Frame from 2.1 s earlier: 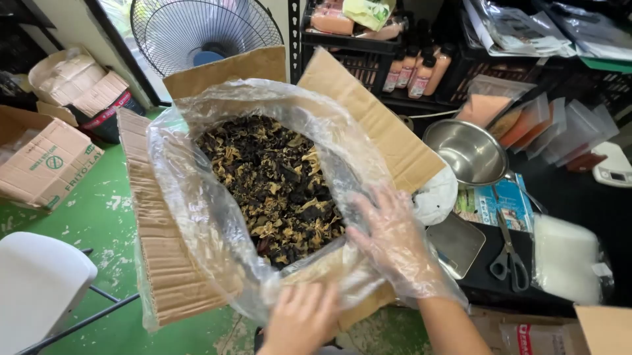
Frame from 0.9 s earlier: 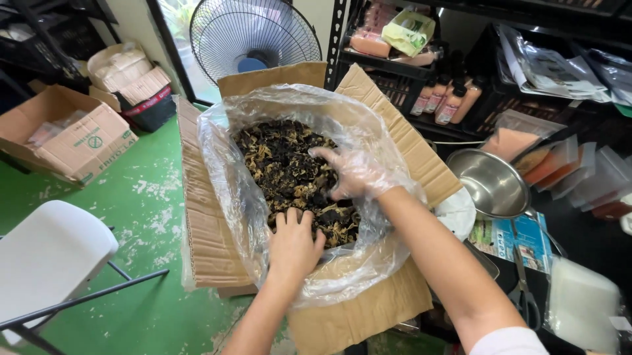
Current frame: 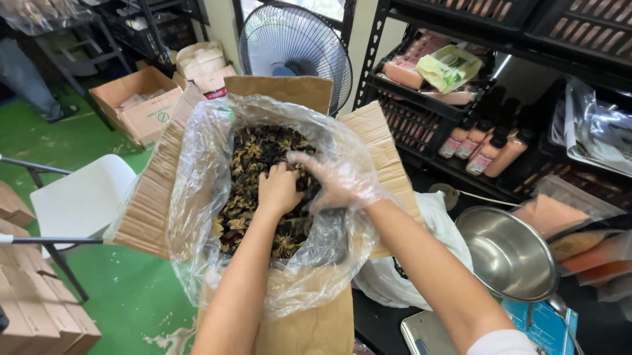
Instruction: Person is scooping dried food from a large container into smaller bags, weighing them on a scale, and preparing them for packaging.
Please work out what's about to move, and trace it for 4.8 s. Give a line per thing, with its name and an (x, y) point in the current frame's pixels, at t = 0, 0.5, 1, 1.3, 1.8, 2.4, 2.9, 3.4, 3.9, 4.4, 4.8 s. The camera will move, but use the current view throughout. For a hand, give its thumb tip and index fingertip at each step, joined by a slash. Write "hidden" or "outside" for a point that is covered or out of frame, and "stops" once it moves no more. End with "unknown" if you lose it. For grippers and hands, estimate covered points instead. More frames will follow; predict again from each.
handful of dried mushrooms: (304, 182) (305, 145) (375, 131) (523, 163) (514, 268) hidden hidden hidden hidden hidden hidden
handful of dried mushrooms: hidden hidden hidden hidden hidden hidden hidden (276, 194) (276, 189) (285, 148) (435, 110)
left hand: (300, 195)/(297, 180) (295, 163)/(304, 147) (353, 133)/(353, 117) (508, 153)/(509, 140) (495, 236)/(482, 246) (579, 150)/(564, 136) (280, 203)/(271, 153) (275, 220)/(262, 180) (278, 213)/(267, 177) (282, 144)/(266, 133) (454, 112)/(429, 89)
right hand: (311, 214)/(290, 157) (304, 175)/(300, 120) (377, 114)/(375, 95) (547, 149)/(556, 136) (549, 238)/(538, 254) (506, 172)/(487, 162) (284, 224)/(270, 161) (282, 225)/(270, 176) (286, 209)/(275, 172) (296, 165)/(305, 130) (450, 109)/(466, 75)

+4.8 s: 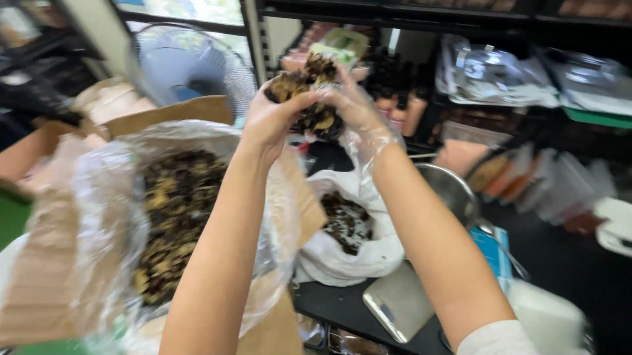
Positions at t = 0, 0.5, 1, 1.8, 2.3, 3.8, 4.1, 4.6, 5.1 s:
handful of dried mushrooms: (308, 97) (438, 206) hidden hidden hidden hidden hidden hidden hidden
handful of dried mushrooms: hidden hidden hidden hidden hidden (200, 235) (195, 232) (213, 136) (259, 138)
left hand: (319, 95)/(297, 79) (449, 198)/(421, 190) (458, 129)/(439, 130) (217, 283)/(201, 229) (209, 261)/(201, 228) (195, 258)/(191, 214) (198, 253)/(188, 213) (201, 254)/(193, 215) (200, 232)/(207, 218)
right hand: (319, 93)/(328, 56) (453, 185)/(469, 186) (448, 125)/(436, 126) (225, 283)/(225, 252) (234, 278)/(207, 251) (213, 258)/(178, 221) (196, 253)/(178, 220) (223, 105)/(183, 126) (242, 129)/(253, 114)

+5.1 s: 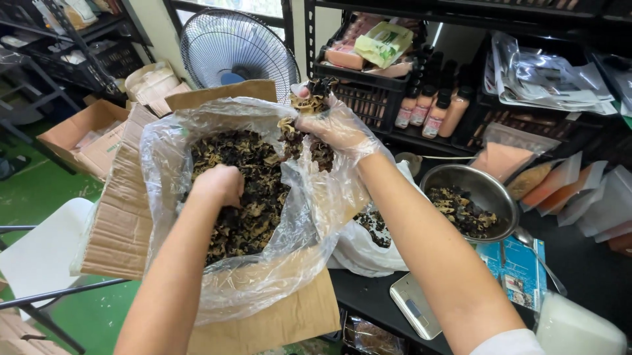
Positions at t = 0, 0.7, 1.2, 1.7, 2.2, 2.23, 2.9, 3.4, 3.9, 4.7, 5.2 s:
handful of dried mushrooms: (308, 118) (436, 92) (489, 199) hidden hidden hidden hidden hidden hidden hidden hidden
small clump of dried mushrooms: (235, 192) (364, 119) (453, 196) hidden hidden hidden hidden hidden hidden hidden hidden
handful of dried mushrooms: hidden hidden hidden hidden hidden hidden (236, 213) (208, 175) (280, 111) (490, 200) hidden
left hand: (237, 207)/(244, 195) (352, 121)/(359, 107) (460, 196)/(463, 188) (476, 160)/(471, 157) (284, 131)/(277, 142) (268, 141)/(262, 151) (241, 235)/(236, 198) (217, 191)/(197, 156) (284, 114)/(267, 76) (503, 180)/(468, 163) (488, 127)/(482, 128)
right hand: (296, 107)/(303, 96) (417, 97)/(437, 85) (483, 188)/(509, 187) (474, 175)/(478, 158) (298, 145)/(307, 142) (285, 153)/(292, 149) (247, 233)/(240, 208) (245, 210)/(248, 199) (315, 128)/(320, 118) (528, 181)/(517, 191) (464, 137)/(457, 137)

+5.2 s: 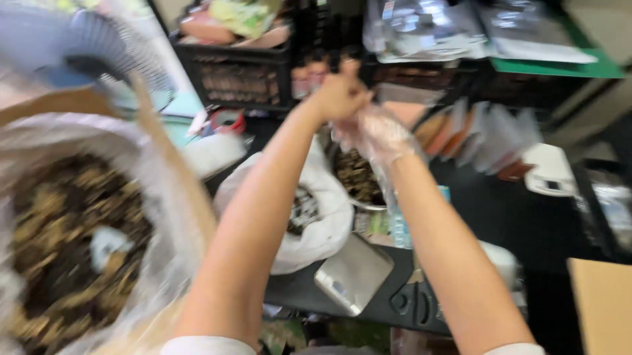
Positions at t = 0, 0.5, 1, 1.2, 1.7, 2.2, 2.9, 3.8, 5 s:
handful of dried mushrooms: hidden hidden (93, 202) (92, 200) (86, 193) (50, 144) (365, 108) hidden hidden
left hand: (368, 96)/(365, 96) (85, 197)/(70, 178) (104, 229)/(76, 183) (96, 227)/(73, 184) (88, 221)/(65, 176) (70, 188)/(27, 123) (354, 137)/(359, 83) (318, 106)/(318, 91) (82, 210)/(67, 165)
right hand: (344, 113)/(338, 112) (100, 211)/(115, 202) (115, 216)/(72, 183) (123, 205)/(74, 179) (104, 194)/(70, 173) (65, 153)/(42, 107) (362, 124)/(371, 88) (304, 96)/(309, 93) (52, 221)/(24, 159)

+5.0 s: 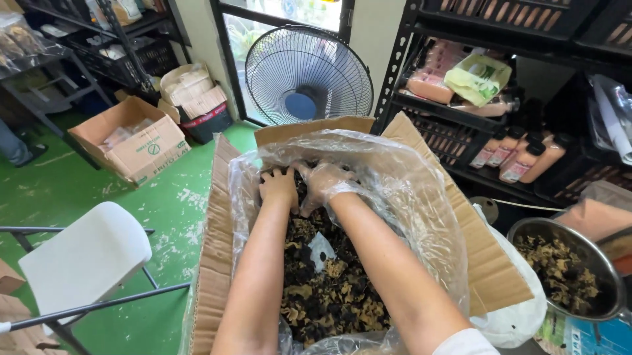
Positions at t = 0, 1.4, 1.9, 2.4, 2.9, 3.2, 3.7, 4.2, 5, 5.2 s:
handful of dried mushrooms: (299, 185) (363, 154) (606, 176) (574, 251) (610, 264) hidden hidden hidden hidden hidden
left hand: (293, 212)/(290, 170) (357, 179)/(344, 138) (574, 195)/(575, 150) (553, 262)/(554, 232) outside/(624, 248) outside outside outside (236, 256)/(204, 224) (236, 258)/(225, 254)
right hand: (303, 219)/(295, 162) (389, 183)/(360, 136) (620, 207)/(609, 154) (590, 273)/(595, 240) outside/(621, 243) (631, 340)/(628, 336) outside (608, 227)/(605, 216) (455, 225)/(471, 217) (446, 250)/(470, 235)

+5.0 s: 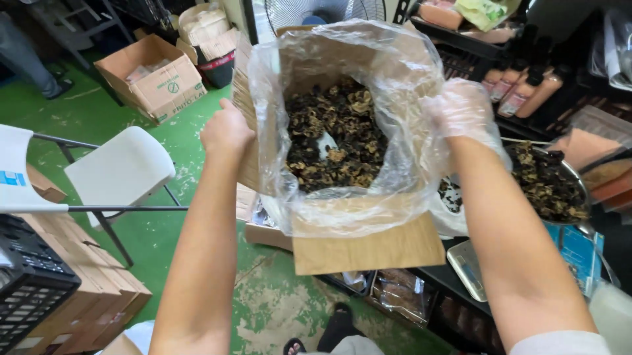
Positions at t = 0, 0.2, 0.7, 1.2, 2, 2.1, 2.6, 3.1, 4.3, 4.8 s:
open cardboard box of dried mushrooms: (341, 138) (338, 138) (280, 171) (155, 205) (95, 143) (87, 141) (49, 133) (67, 141) stops
clear plastic liner bag: (341, 133) (338, 135) (278, 171) (151, 204) (93, 141) (84, 138) (46, 128) (66, 143) (75, 142) (76, 140)
left hand: (250, 131)/(225, 103) (250, 131)/(240, 133) (204, 183)/(200, 184) (90, 221)/(97, 224) (59, 159)/(65, 163) (58, 156)/(63, 161) (43, 177)/(36, 165) (56, 156)/(53, 153) (66, 155)/(30, 138) (80, 156)/(71, 150)
right hand: (429, 105)/(445, 104) (416, 115)/(440, 112) (338, 144)/(358, 141) (190, 176)/(210, 174) (126, 127)/(134, 127) (114, 119)/(123, 122) (81, 130)/(83, 119) (122, 158)/(127, 159) (88, 159)/(92, 160) (64, 144)/(53, 132)

